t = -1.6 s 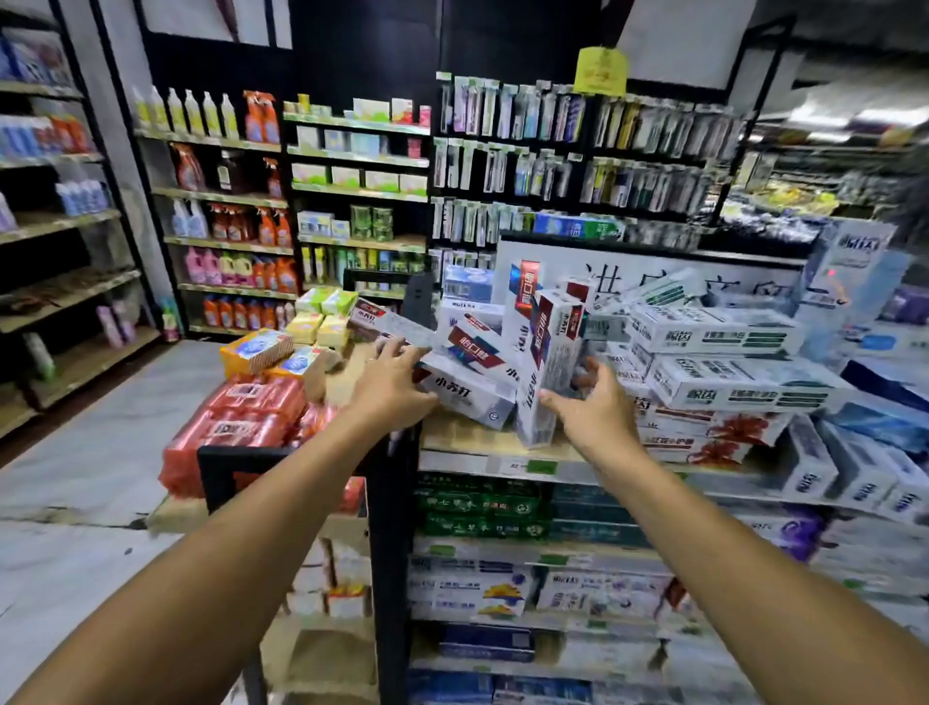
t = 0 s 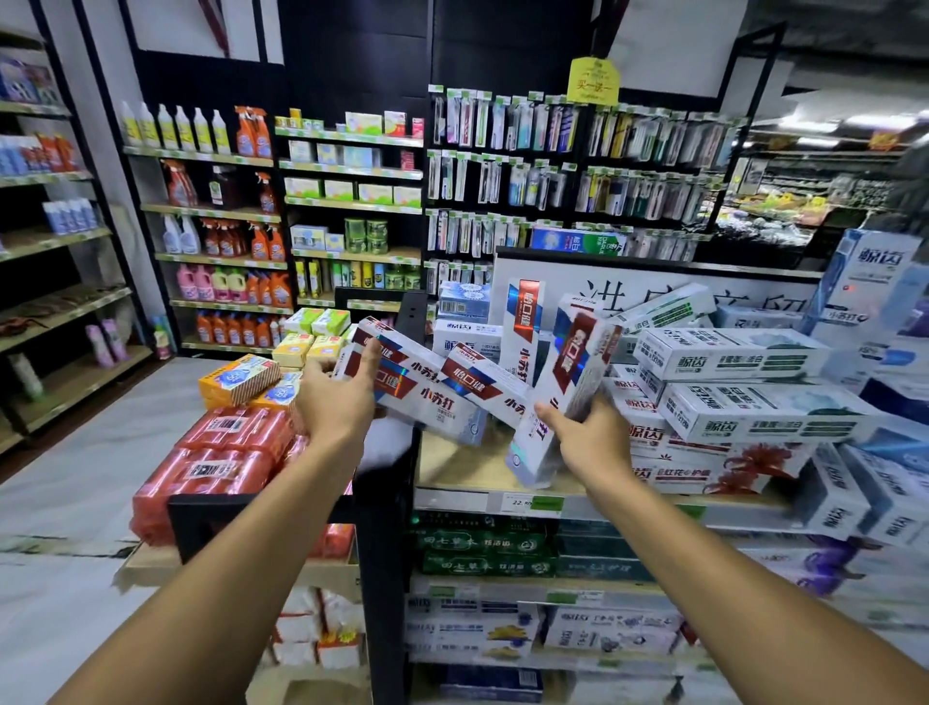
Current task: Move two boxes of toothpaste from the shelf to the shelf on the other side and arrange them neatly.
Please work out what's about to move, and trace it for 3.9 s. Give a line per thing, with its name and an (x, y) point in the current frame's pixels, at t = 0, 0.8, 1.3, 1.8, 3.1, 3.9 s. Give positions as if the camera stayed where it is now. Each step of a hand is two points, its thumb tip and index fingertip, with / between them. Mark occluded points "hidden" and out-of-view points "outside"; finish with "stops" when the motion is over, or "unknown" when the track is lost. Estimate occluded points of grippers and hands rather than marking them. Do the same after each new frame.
white toothpaste box with red and blue label: (414, 382) (913, 520) outside outside outside outside
white toothpaste box with red and blue label: (563, 390) outside hidden outside outside outside
left hand: (376, 329)/(349, 362) (803, 425)/(795, 441) outside outside outside outside
right hand: (538, 404)/(557, 394) outside unknown

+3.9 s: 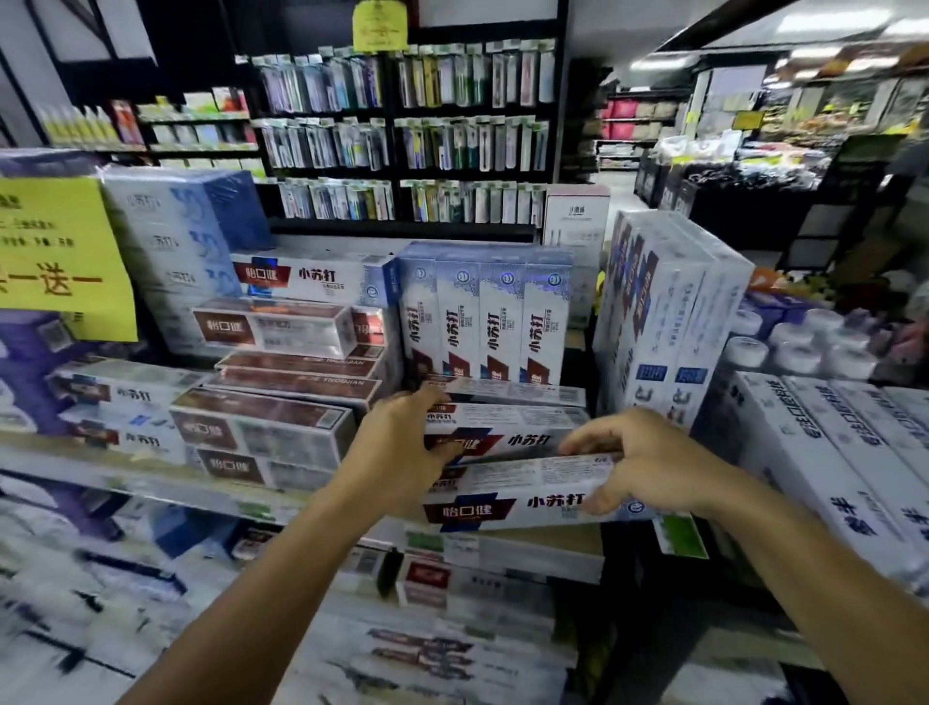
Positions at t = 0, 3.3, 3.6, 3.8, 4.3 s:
left hand: (460, 442)/(448, 391) outside outside outside outside
right hand: (578, 514)/(556, 460) outside outside outside outside

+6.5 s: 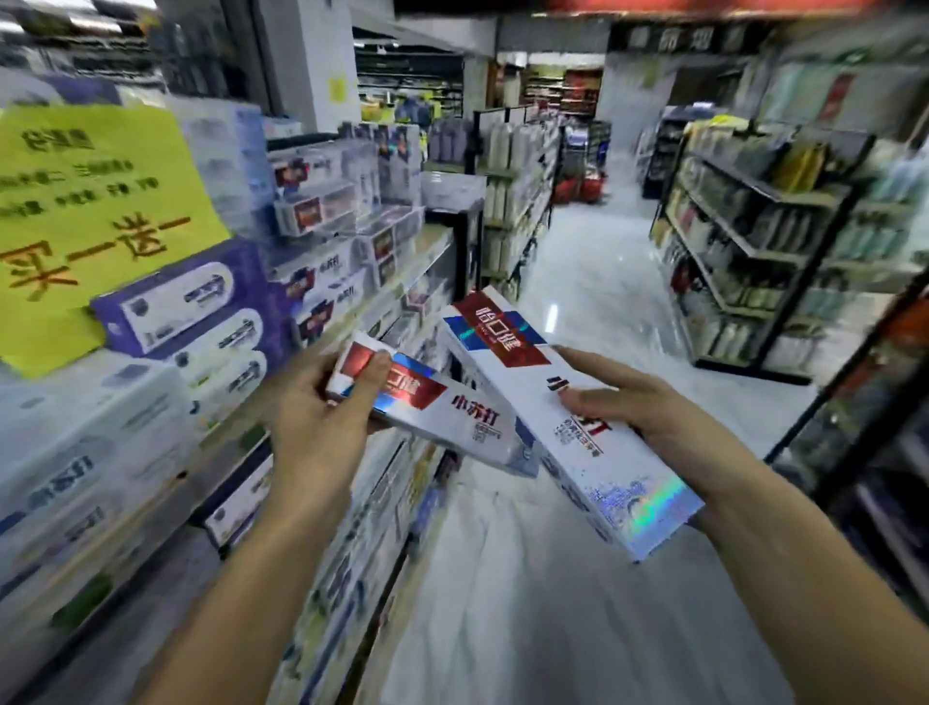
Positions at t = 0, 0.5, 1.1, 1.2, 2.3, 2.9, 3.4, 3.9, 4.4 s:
white toothpaste box with red and blue label: (436, 407) (506, 278) (473, 221) (463, 214) (416, 175) (395, 197) (386, 212) (368, 199) (369, 195)
white toothpaste box with red and blue label: (569, 422) (578, 270) (493, 205) (480, 198) (364, 196) (363, 188) (372, 167) (397, 200) (368, 223)
left hand: (381, 356)/(379, 356) (481, 236)/(476, 237) (459, 195)/(450, 179) (450, 192)/(444, 177) (416, 163)/(411, 152) (394, 191)/(381, 178) (383, 209)/(371, 194) (379, 203)/(370, 194) (367, 192)/(360, 183)
right hand: (561, 406)/(537, 355) (577, 240)/(573, 229) (504, 184)/(489, 173) (488, 178)/(474, 165) (397, 178)/(377, 163) (395, 170)/(374, 156) (406, 152)/(388, 134) (426, 178)/(407, 166) (402, 202)/(381, 191)

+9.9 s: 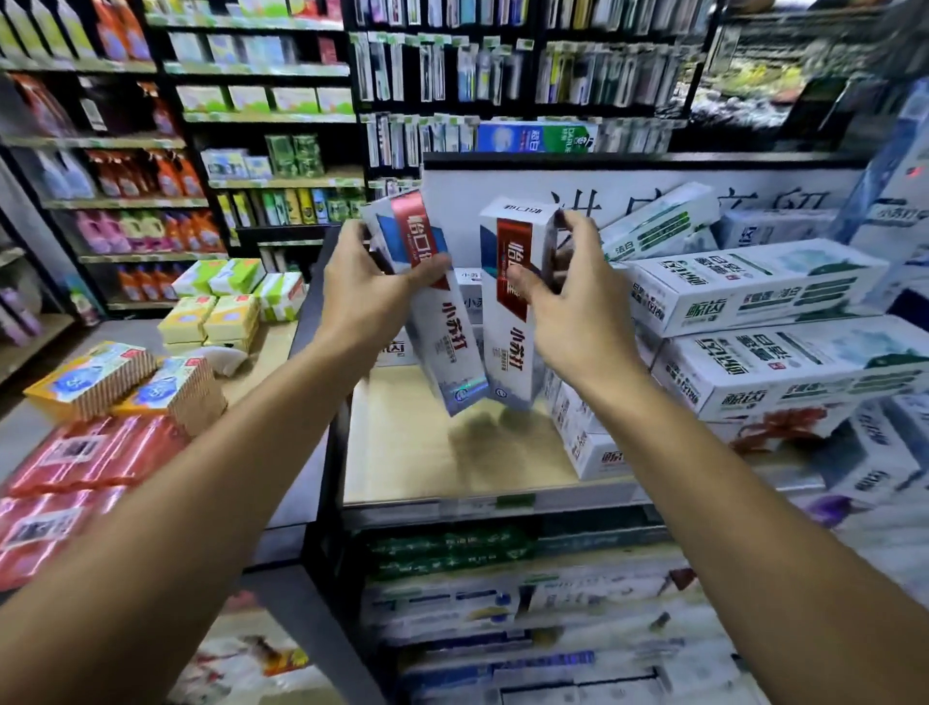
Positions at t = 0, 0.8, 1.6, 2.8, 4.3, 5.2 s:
white toothpaste box with red and blue label: (433, 302) outside outside outside outside outside
white toothpaste box with red and blue label: (515, 302) outside hidden outside outside outside
left hand: (447, 256)/(402, 232) outside outside outside outside outside
right hand: (512, 261)/(545, 213) outside unknown

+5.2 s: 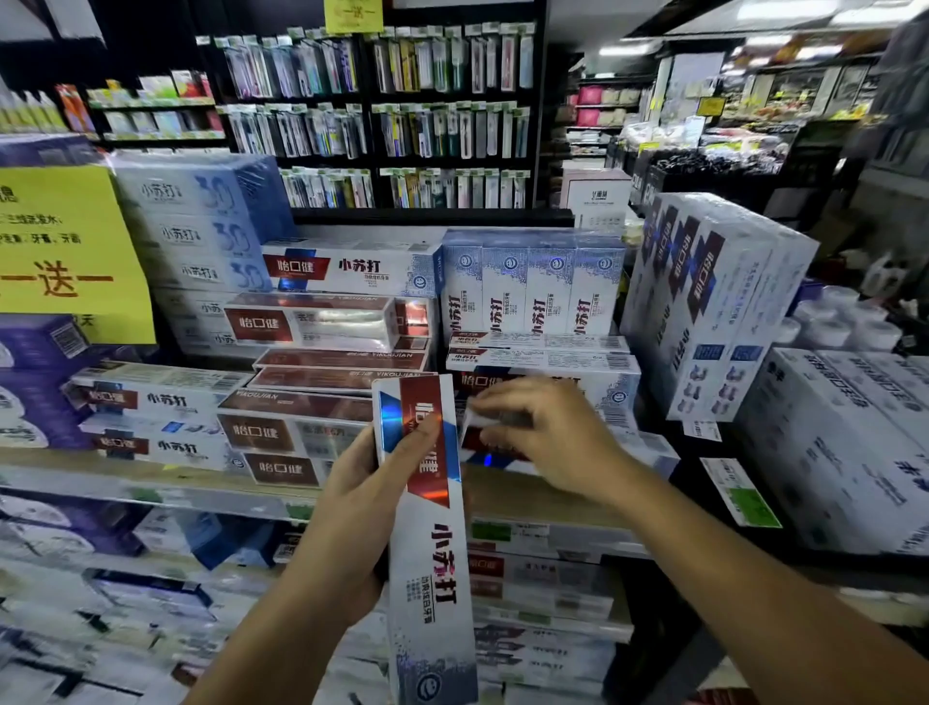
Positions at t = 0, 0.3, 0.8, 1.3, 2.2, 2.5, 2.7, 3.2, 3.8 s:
white toothpaste box with red and blue label: (425, 538) (424, 545) (445, 546) (486, 464) (578, 425) (552, 498) (544, 492) (540, 487) (559, 499)
white toothpaste box with red and blue label: (573, 451) (559, 464) (566, 468) (539, 444) stops
left hand: (436, 434)/(443, 431) (436, 436)/(442, 431) (455, 436)/(460, 419) (462, 407)/(459, 381) (505, 431)/(479, 371) (484, 505)/(475, 459) (478, 508)/(472, 465) (466, 515)/(464, 462) (528, 484)/(511, 461)
right hand: (481, 434)/(468, 402) (489, 440)/(486, 427) (608, 490)/(607, 432) (606, 475)/(580, 474) (635, 453)/(623, 384) (604, 528)/(591, 466) (596, 520)/(596, 466) (583, 514)/(586, 460) (560, 385)/(564, 346)

